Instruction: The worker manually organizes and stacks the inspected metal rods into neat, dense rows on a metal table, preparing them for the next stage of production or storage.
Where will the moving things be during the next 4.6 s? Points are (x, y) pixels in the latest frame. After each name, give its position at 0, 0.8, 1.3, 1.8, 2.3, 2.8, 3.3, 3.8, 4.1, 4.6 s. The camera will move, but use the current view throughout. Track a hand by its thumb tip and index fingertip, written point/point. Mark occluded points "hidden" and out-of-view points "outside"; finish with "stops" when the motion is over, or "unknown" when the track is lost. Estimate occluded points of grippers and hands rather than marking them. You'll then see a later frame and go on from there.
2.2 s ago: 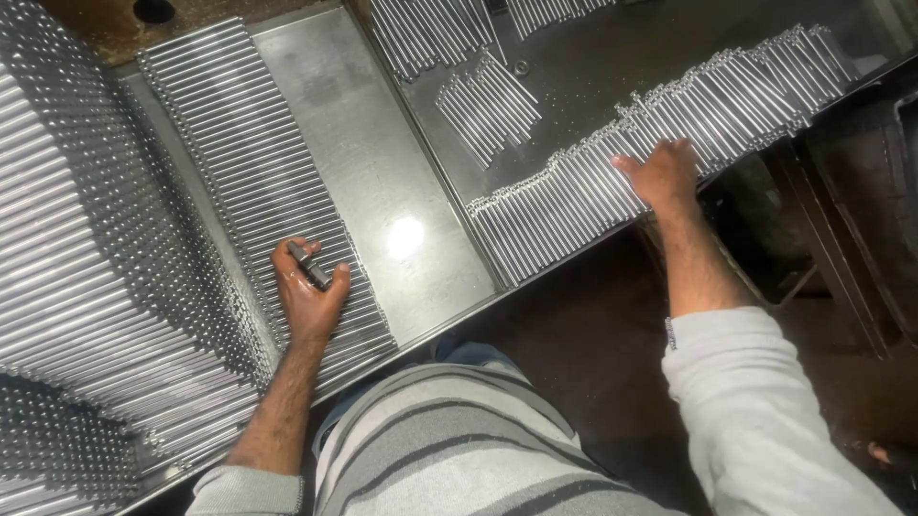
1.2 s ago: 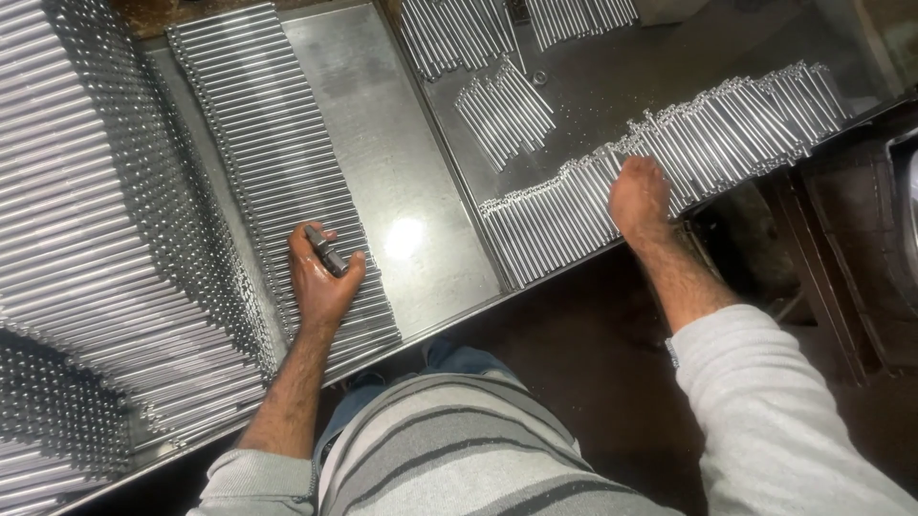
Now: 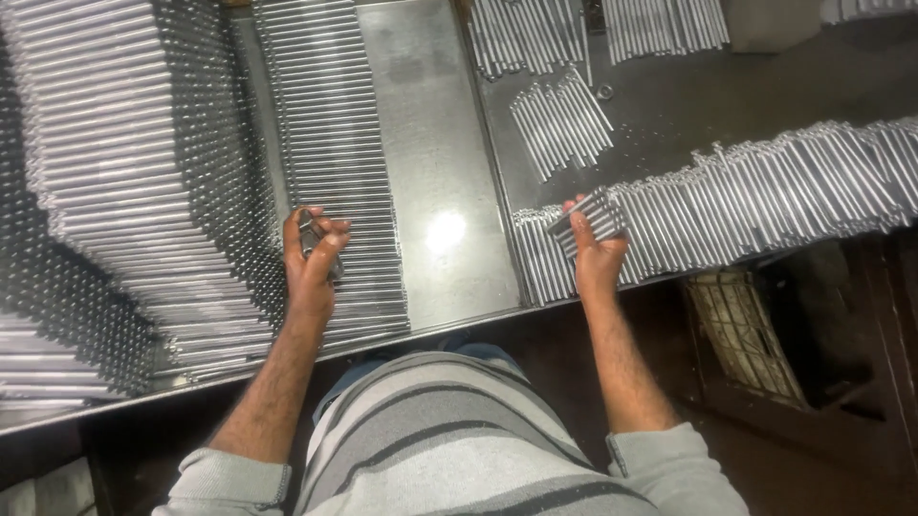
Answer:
small flat metal gauge with holes: (317, 242) (328, 286) (328, 290) (333, 287) (332, 287) (327, 300) (322, 297) (315, 303) (325, 303) (306, 309)
bunch of shiny metal rods: (590, 222) (342, 248) (355, 263) (367, 249) (380, 243) (539, 123) (344, 251) (363, 259) (359, 252) (350, 233)
left hand: (341, 235)/(317, 210) (305, 253)/(325, 266) (311, 262)/(327, 273) (263, 255)/(343, 260) (267, 246)/(344, 260) (266, 262)/(349, 270) (292, 252)/(331, 267) (288, 262)/(332, 268) (301, 265)/(340, 268) (278, 277)/(319, 277)
right hand: (573, 216)/(581, 199) (342, 275)/(345, 276) (361, 283)/(357, 282) (368, 272)/(370, 274) (378, 267)/(378, 266) (523, 147)/(534, 148) (348, 271)/(350, 271) (374, 278)/(384, 284) (365, 276)/(372, 279) (370, 246)/(375, 246)

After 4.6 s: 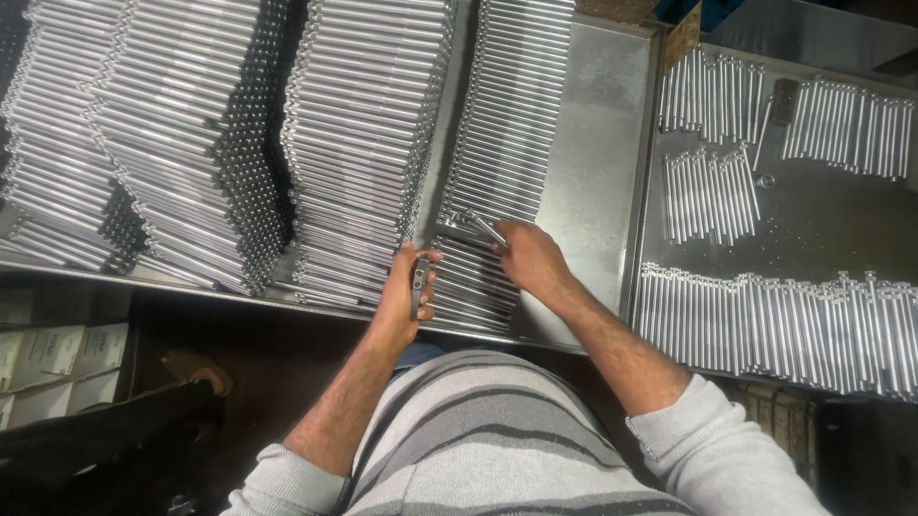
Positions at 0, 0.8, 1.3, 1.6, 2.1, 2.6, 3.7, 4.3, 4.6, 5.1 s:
small flat metal gauge with holes: (419, 284) (454, 280) (473, 276) (454, 267) (451, 281) (480, 264) (451, 269) (474, 272) (474, 278) (462, 271)
bunch of shiny metal rods: (479, 228) (480, 247) (513, 225) (695, 178) (630, 117) (510, 234) (508, 219) (500, 251) (507, 254) (511, 259)
left hand: (407, 246)/(439, 258) (457, 250)/(469, 265) (472, 317)/(488, 277) (475, 288)/(470, 249) (458, 252)/(464, 244) (480, 225)/(493, 241) (439, 226)/(464, 247) (464, 236)/(486, 253) (474, 243)/(496, 254) (462, 243)/(487, 248)
right hand: (494, 247)/(496, 248) (471, 269)/(478, 273) (545, 248)/(532, 224) (671, 188)/(677, 176) (624, 138)/(629, 143) (500, 258)/(500, 251) (530, 237)/(519, 227) (497, 260)/(499, 282) (493, 271)/(494, 290) (496, 273)/(494, 289)

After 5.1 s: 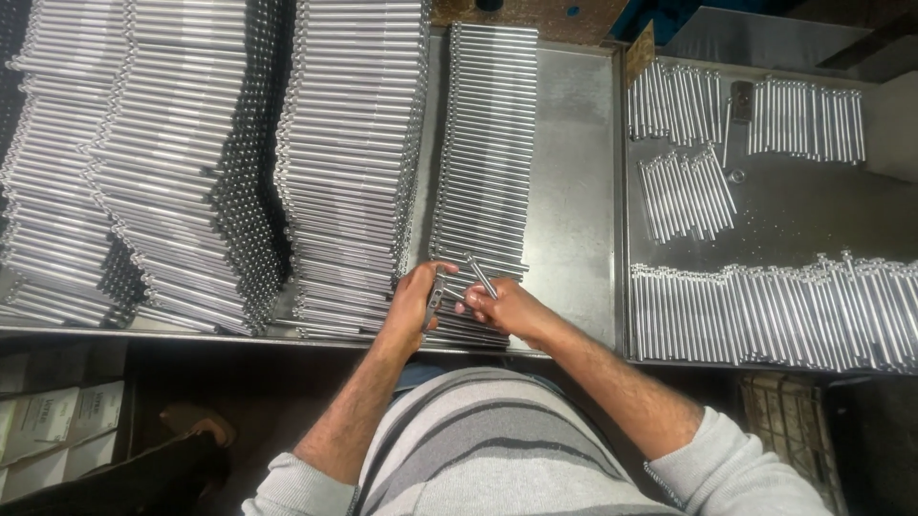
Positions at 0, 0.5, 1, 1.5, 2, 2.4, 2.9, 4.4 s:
small flat metal gauge with holes: (435, 295) (431, 301) (456, 296) (459, 287) (416, 279) (418, 255) (419, 249) (470, 257)
bunch of shiny metal rods: (480, 280) (471, 255) (459, 284) (460, 270) (685, 118) hidden hidden hidden
left hand: (431, 269)/(456, 271) (421, 253)/(448, 271) (449, 274)/(459, 287) (471, 326)/(470, 288) (443, 299)/(419, 247) (441, 266)/(421, 232) (445, 258)/(426, 229) (492, 273)/(479, 224)
right hand: (467, 294)/(467, 310) (486, 262)/(487, 254) (467, 285)/(470, 302) (488, 280)/(481, 292) (683, 140)/(667, 141) (608, 166)/(620, 143) (471, 279)/(453, 253) (593, 308)/(594, 290)

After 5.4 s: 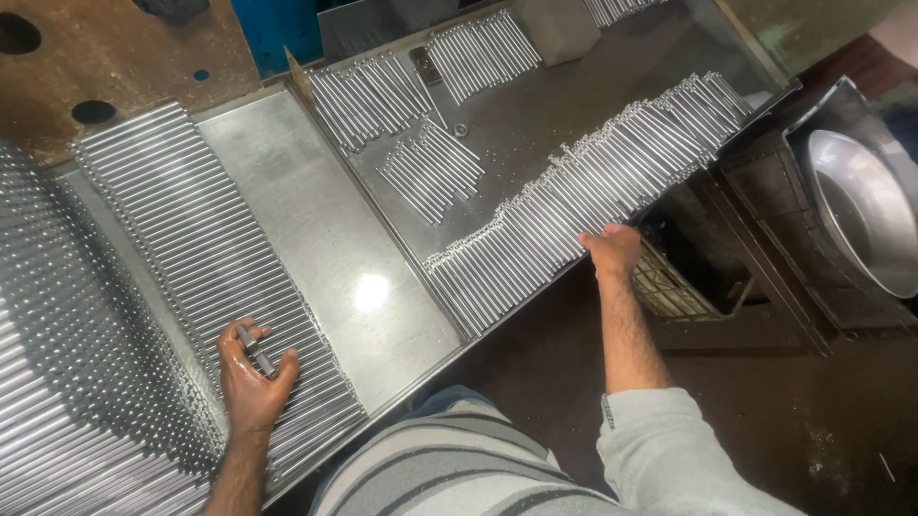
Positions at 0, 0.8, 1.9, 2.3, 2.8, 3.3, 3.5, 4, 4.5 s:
small flat metal gauge with holes: (255, 351) (249, 359) (258, 431) (248, 459) (262, 446) (277, 442) (282, 445) (265, 429) (241, 461)
bunch of shiny metal rods: hidden (594, 189) (264, 383) (274, 387) (258, 382) (284, 374) (287, 373) (342, 232) (378, 82)
left hand: (289, 349)/(250, 319) (284, 362)/(245, 328) (221, 411)/(253, 413) (209, 430)/(247, 414) (218, 421)/(266, 413) (250, 407)/(277, 413) (255, 408)/(277, 416) (304, 443)/(280, 405) (271, 442)/(248, 413)
right hand: (579, 237)/(604, 226) (595, 159)/(588, 168) (282, 405)/(281, 405) (295, 406)/(287, 410) (282, 379)/(276, 382) (293, 412)/(301, 406) (291, 402)/(312, 409) (342, 257)/(338, 249) (370, 110)/(393, 89)

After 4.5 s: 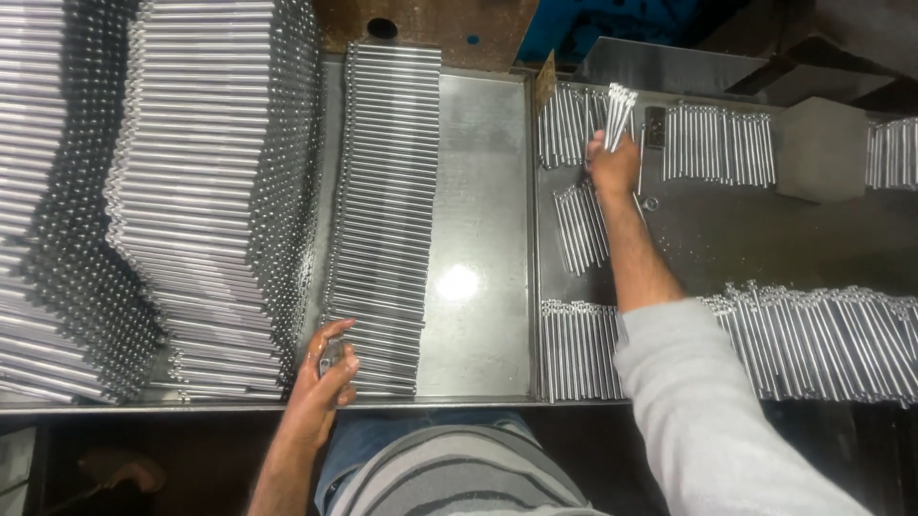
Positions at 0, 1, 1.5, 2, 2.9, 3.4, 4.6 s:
small flat metal gauge with holes: (328, 358) (349, 350) (355, 354) (368, 352) (348, 361) (360, 348) (354, 357)
bunch of shiny metal rods: (617, 120) (389, 322) (377, 317) (405, 314) (650, 131) (374, 309) (360, 319)
left hand: (358, 360)/(352, 324) (338, 314)/(362, 327) (344, 302)/(370, 321) (367, 322)/(388, 325) (383, 373)/(365, 324) (344, 297)/(374, 312) (341, 304)/(371, 326)
right hand: (594, 140)/(625, 133) (387, 346)/(394, 350) (383, 336)/(376, 333) (386, 336)/(392, 341) (626, 147)/(622, 135) (391, 324)/(389, 320) (388, 334)/(383, 338)

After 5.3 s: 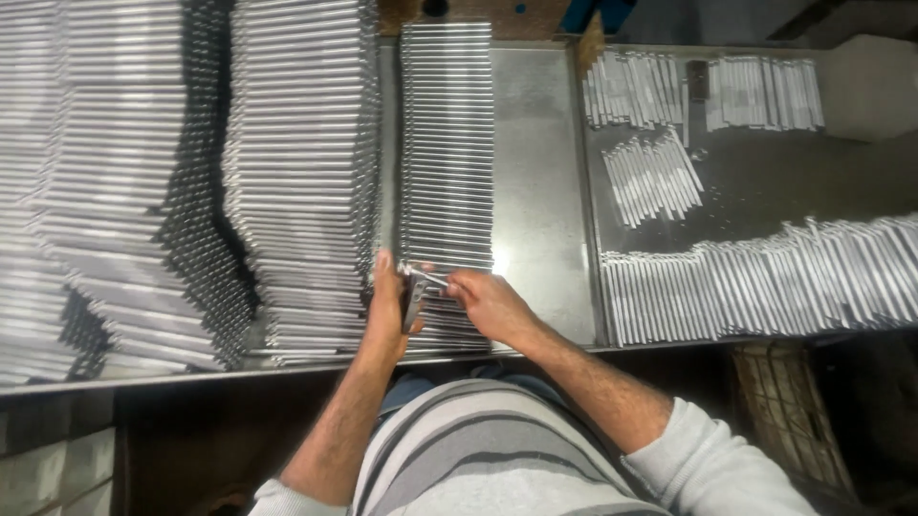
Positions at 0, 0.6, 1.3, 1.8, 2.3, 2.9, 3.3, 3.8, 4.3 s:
small flat metal gauge with holes: (415, 301) (379, 267) (433, 290) (429, 280) (389, 279) (413, 272) (411, 278) (410, 289) (406, 287)
bunch of shiny metal rods: (432, 278) (500, 232) (430, 108) hidden hidden hidden hidden hidden hidden
bunch of shiny metal rods: hidden hidden hidden hidden hidden hidden hidden (734, 265) (743, 309)
left hand: (381, 250)/(430, 268) (405, 264)/(386, 247) (457, 306)/(437, 255) (455, 295)/(434, 248) (410, 275)/(387, 260) (441, 281)/(417, 243) (439, 287)/(414, 249) (437, 295)/(412, 260) (437, 302)/(409, 267)
right hand: (449, 287)/(448, 298) (509, 236)/(501, 213) (445, 132)/(415, 106) (463, 51)/(465, 42) (502, 249)/(481, 261) (739, 338)/(783, 358) (744, 346)/(785, 346) (700, 259)/(747, 259) (754, 291)/(753, 279)

